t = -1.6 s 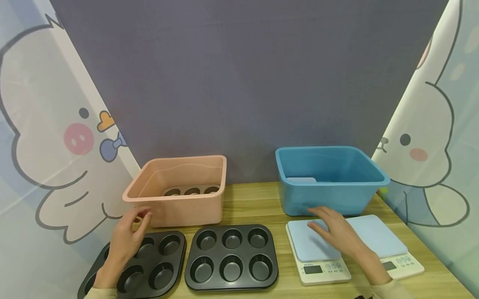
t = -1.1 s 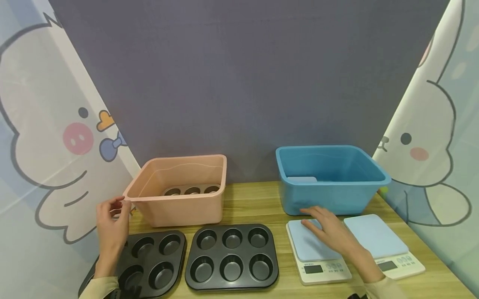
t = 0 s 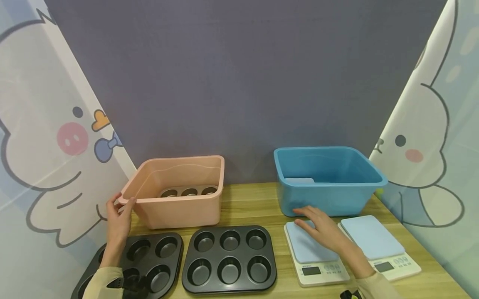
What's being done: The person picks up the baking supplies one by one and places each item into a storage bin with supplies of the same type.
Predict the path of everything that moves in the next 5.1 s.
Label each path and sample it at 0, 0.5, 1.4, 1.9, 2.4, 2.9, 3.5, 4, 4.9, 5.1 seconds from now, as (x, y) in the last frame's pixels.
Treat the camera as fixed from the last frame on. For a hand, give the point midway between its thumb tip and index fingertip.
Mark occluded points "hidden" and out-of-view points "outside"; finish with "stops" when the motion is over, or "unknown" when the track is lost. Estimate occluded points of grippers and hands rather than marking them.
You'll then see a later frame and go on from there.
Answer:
right hand: (297, 220) (291, 218) (270, 223) (262, 228) (259, 230) (257, 232) (256, 235) (255, 237) (256, 233) (255, 231)

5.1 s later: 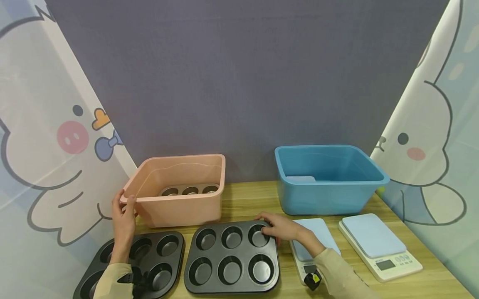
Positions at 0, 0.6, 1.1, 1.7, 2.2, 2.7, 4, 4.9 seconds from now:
black six-cup muffin pan: (232, 255) (233, 254) (234, 252) (233, 239) (231, 227) (229, 215) (202, 181) (177, 169)
right hand: (257, 229) (257, 227) (256, 222) (259, 211) (260, 199) (260, 186) (234, 153) (206, 140)

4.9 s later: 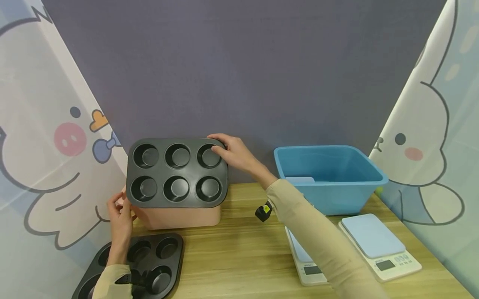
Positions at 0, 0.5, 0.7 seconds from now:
black six-cup muffin pan: (177, 171) (168, 166) (168, 166)
right hand: (206, 141) (194, 136) (193, 136)

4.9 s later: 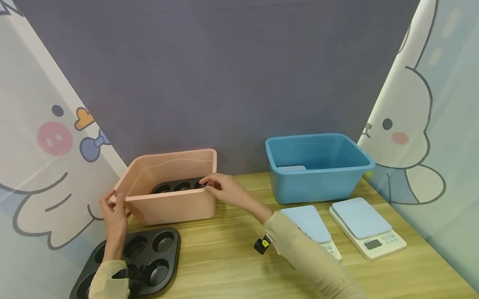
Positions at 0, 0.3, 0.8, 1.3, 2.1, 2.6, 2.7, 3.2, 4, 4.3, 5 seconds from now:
black six-cup muffin pan: (129, 263) (129, 263) (129, 263) (129, 263) (129, 263) (129, 263) (129, 263) (129, 263) (145, 259) (154, 257) (168, 256)
right hand: (199, 188) (198, 196) (195, 212) (189, 224) (175, 237) (170, 240) (169, 240) (165, 243) (179, 238) (187, 236) (201, 237)

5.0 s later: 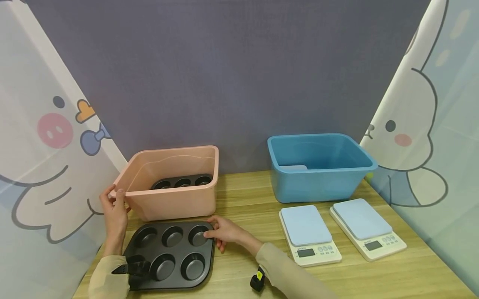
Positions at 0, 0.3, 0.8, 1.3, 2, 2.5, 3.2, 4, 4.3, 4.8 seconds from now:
black six-cup muffin pan: (168, 252) (177, 250) (188, 247) (200, 244) (212, 239) (218, 224) (206, 189) (185, 163) (180, 159) (179, 151)
right hand: (201, 234) (210, 231) (218, 222) (227, 214) (233, 201) (243, 185) (241, 150) (219, 124) (213, 119) (210, 114)

